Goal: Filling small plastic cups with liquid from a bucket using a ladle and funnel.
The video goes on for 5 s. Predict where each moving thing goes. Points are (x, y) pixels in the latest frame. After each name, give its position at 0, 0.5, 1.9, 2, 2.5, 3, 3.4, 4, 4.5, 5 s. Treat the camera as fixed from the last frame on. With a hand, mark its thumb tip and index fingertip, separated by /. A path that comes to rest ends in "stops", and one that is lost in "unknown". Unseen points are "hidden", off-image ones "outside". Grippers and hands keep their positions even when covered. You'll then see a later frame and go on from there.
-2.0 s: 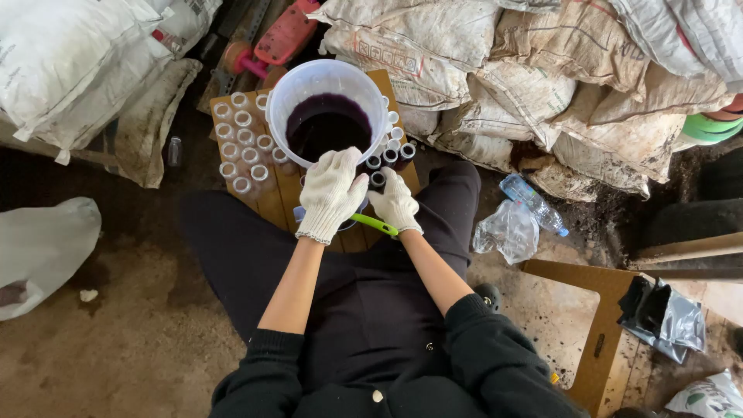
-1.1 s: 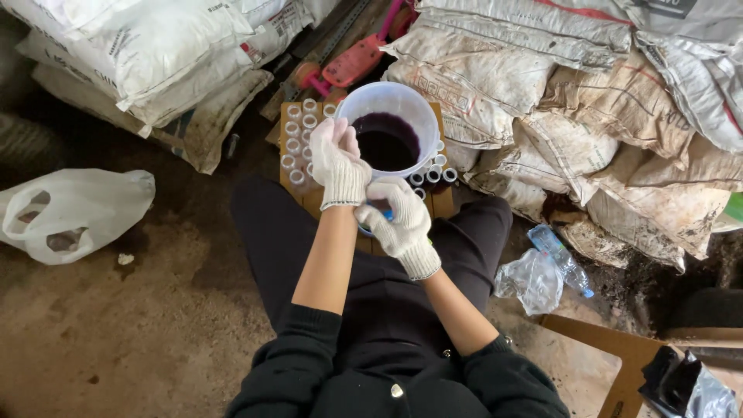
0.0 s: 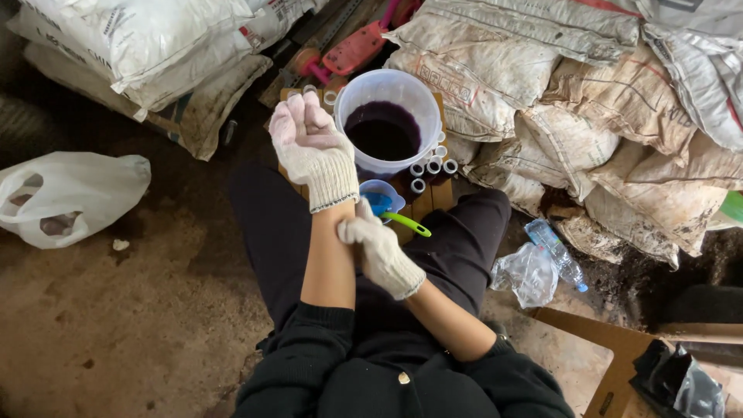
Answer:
small clear plastic bottle: hidden hidden hidden hidden hidden hidden (319, 159) (342, 166) (336, 172) (330, 176)
left hand: (286, 110)/(286, 138) (303, 113)/(305, 128) (319, 121)/(307, 117) (309, 115)/(305, 108) (304, 120)/(317, 104) (239, 139)/(243, 131) (253, 145)/(253, 143) (330, 146)/(344, 152) (336, 183)/(339, 176) (329, 182)/(330, 173)
right hand: (355, 215)/(352, 200) (356, 214)/(350, 180) (388, 232)/(368, 215) (392, 219)/(365, 210) (378, 167)/(374, 176) (325, 159)/(323, 152) (318, 171)/(319, 162) (346, 169)/(342, 165) (347, 183)/(337, 178) (367, 205)/(371, 195)

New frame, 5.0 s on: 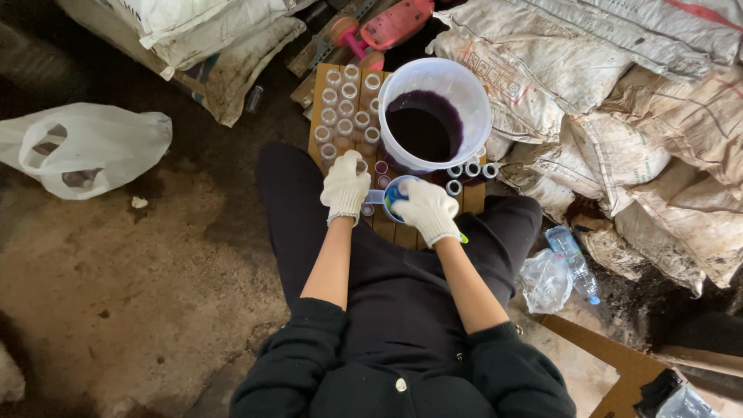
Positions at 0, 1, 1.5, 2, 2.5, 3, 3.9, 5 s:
green plastic ladle: (462, 238) (462, 238) (462, 238) (462, 238) (432, 221) (439, 214) (474, 222) (481, 94)
blue funnel: (395, 196) (386, 165) (370, 157) (372, 160) (364, 162) stops
translucent measuring cup: (401, 197) (401, 197) (401, 197) (401, 197) (408, 199) (401, 201) (435, 214) (416, 89)
left hand: (360, 173)/(361, 163) (372, 151)/(370, 156) (364, 161)/(355, 155) (368, 165)/(371, 163) (399, 213)/(384, 185) (371, 214)/(368, 178) (406, 198)/(394, 194) (388, 76)/(378, 76)
right hand: (398, 203)/(402, 192) (393, 191)/(399, 193) (372, 181)/(375, 184) (449, 200)/(433, 192) (428, 248)/(418, 214) (424, 204)/(424, 211) (483, 201)/(465, 199) (486, 76)/(482, 75)

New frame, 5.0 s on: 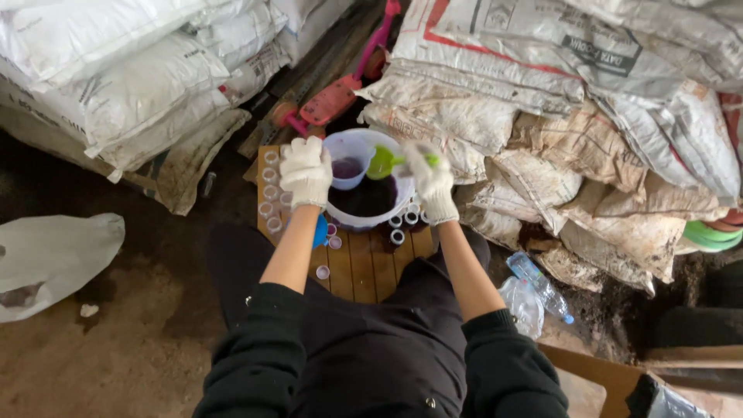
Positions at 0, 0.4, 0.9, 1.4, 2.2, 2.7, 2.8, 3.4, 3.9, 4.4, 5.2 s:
green plastic ladle: (397, 160) (388, 164) (396, 160) (384, 169) (395, 169) (395, 170) (395, 172) (387, 168) (387, 169) (394, 166) (394, 167)
translucent measuring cup: (346, 161) (344, 171) (346, 163) (351, 148) (360, 145) (349, 143) (349, 148) (347, 160) (348, 165) (348, 158) (346, 157)
right hand: (404, 143)/(402, 142) (371, 171)/(372, 165) (379, 159)/(379, 155) (372, 160)/(377, 153) (384, 165)/(387, 158) (379, 170)/(387, 162) (378, 170)/(386, 164) (372, 170)/(375, 162) (371, 171)/(371, 166) (376, 162)/(377, 154) (375, 168)/(374, 162)

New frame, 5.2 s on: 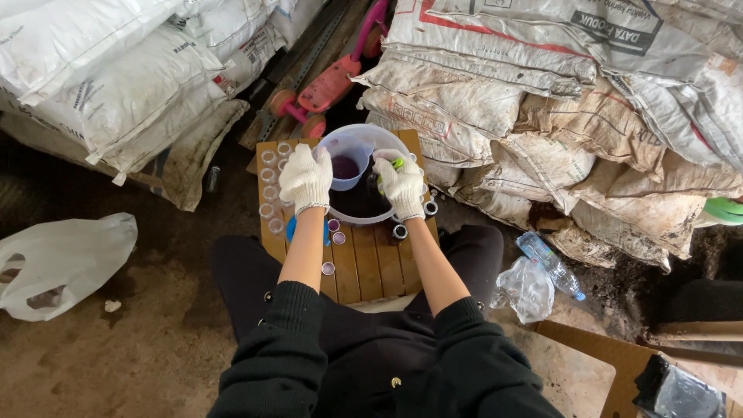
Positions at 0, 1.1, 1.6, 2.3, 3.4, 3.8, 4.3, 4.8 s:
green plastic ladle: (396, 164) (394, 164) (381, 172) (382, 170) (381, 178) (395, 169) (389, 169) (382, 173)
right hand: (377, 164)/(376, 158) (384, 152)/(383, 145) (385, 156)/(384, 150) (384, 153)/(383, 147) (382, 157)/(383, 152) (380, 156)/(381, 150) (392, 155)/(394, 150) (401, 151)/(397, 150)

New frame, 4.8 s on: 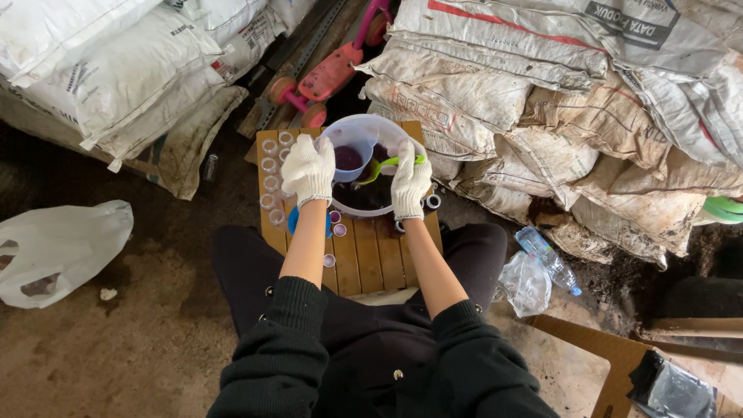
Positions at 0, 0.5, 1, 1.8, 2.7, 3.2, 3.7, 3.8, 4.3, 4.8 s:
green plastic ladle: (385, 164) (388, 167) (396, 176) (416, 168) (383, 161) (385, 152) (392, 137) (393, 133) (396, 122) (406, 139)
right hand: (406, 141)/(401, 140) (407, 141)/(398, 145) (412, 157)/(406, 153) (469, 153)/(457, 151) (414, 154)/(412, 147) (416, 159)/(415, 145) (431, 161)/(429, 140) (432, 164)/(430, 144) (423, 176)/(430, 155) (412, 162)/(412, 152)

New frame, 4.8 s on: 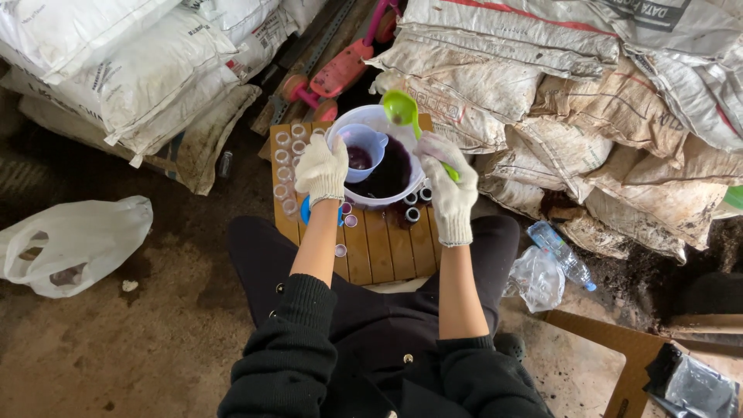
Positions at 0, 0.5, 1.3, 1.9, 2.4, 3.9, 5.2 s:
green plastic ladle: (416, 129) (406, 154) (397, 168) (395, 180) (402, 174) (404, 178) (409, 162)
right hand: (422, 152)/(423, 142) (401, 164)/(403, 152) (413, 167)/(414, 160) (410, 167)/(408, 167) (414, 168)/(415, 163) (413, 169)/(415, 164) (422, 164)/(423, 157)

